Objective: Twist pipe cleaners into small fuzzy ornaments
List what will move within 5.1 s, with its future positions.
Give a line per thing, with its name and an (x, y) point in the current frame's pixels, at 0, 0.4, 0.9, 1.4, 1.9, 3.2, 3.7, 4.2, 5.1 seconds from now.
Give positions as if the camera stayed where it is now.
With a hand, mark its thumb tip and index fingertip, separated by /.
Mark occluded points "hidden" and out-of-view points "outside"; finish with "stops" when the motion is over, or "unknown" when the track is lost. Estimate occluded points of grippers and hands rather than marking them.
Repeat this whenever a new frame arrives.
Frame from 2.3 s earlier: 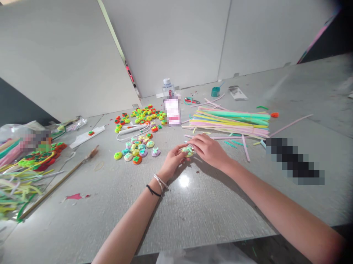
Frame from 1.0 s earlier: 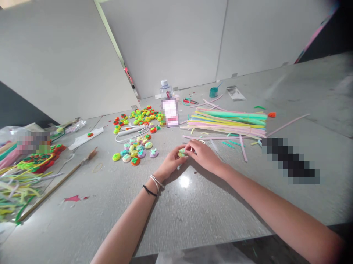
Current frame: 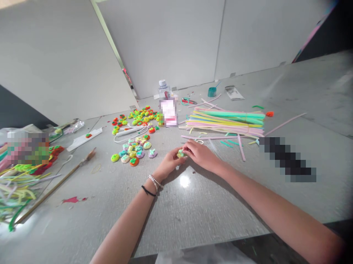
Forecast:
right hand: (185, 151)/(184, 153) (185, 150)/(184, 152) (185, 150)/(184, 152) (185, 152)/(184, 153) (186, 151)/(185, 153) (187, 155)/(189, 159) stops

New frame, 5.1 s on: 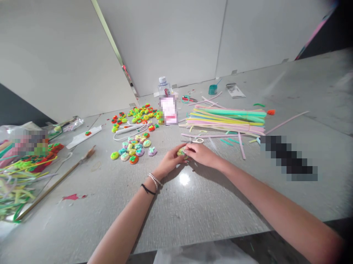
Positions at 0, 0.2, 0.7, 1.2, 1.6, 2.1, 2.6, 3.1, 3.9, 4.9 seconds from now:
left hand: (188, 155)/(188, 144) (186, 155)/(188, 144) (185, 153)/(188, 145) (187, 155)/(190, 145) (185, 152)/(188, 146) (185, 152)/(185, 149) (185, 154)/(187, 155) (181, 153)/(180, 144) (180, 155)/(186, 146) (182, 156)/(185, 157)

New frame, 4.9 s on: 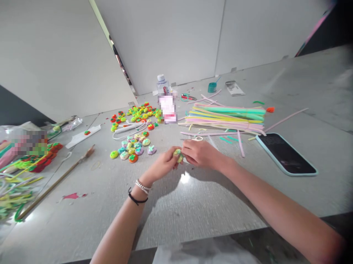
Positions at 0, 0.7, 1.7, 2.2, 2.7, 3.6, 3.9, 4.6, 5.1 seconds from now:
pale yellow fuzzy ornament with mint green leaves: (178, 155) (172, 149) (176, 148) (179, 148) stops
left hand: (181, 154)/(184, 155) (171, 147)/(176, 144) (170, 144)/(179, 138) (173, 146)/(181, 143) (174, 146)/(177, 145) (175, 144)/(175, 140) (176, 145)/(176, 142) (183, 149)/(181, 139) (181, 151)/(178, 141)
right hand: (184, 155)/(185, 156) (182, 150)/(181, 144) (179, 154)/(173, 144) (178, 154)/(173, 140) (181, 152)/(177, 145) (179, 151)/(177, 140) (179, 152)/(176, 142) (181, 148)/(182, 139) (183, 148)/(181, 143)

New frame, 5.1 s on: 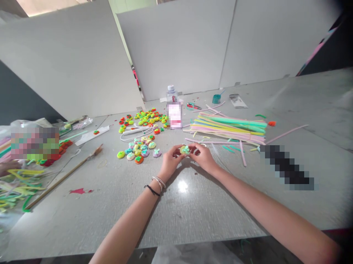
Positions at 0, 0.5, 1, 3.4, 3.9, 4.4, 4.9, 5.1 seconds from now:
left hand: (186, 155)/(184, 146) (185, 155)/(184, 149) (187, 155)/(183, 144) (189, 163)/(191, 152) (188, 161)/(188, 152) (187, 162)/(188, 154) (183, 168)/(186, 158) (183, 167)/(186, 159)
right hand: (188, 153)/(187, 148) (187, 152)/(186, 151) (188, 155)/(183, 145) (144, 127)/(144, 127) (193, 143)/(189, 138) (204, 150)/(200, 145) (206, 151)/(201, 147) (208, 149)/(201, 144)

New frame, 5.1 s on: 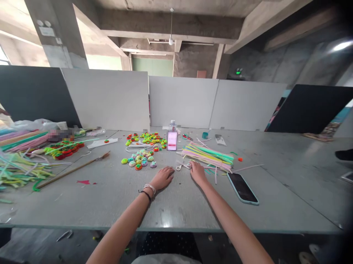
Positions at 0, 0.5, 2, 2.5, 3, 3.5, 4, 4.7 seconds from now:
translucent glue stick: (208, 182) (208, 182) (208, 182) (208, 182) (208, 182) (216, 183) (175, 183) (170, 186)
left hand: (173, 177)/(176, 171) (173, 176)/(176, 171) (177, 170)/(179, 177) (178, 169)/(179, 178) (170, 160)/(171, 165) (169, 163)/(172, 164) (169, 159)/(173, 162) (168, 162)/(168, 164)

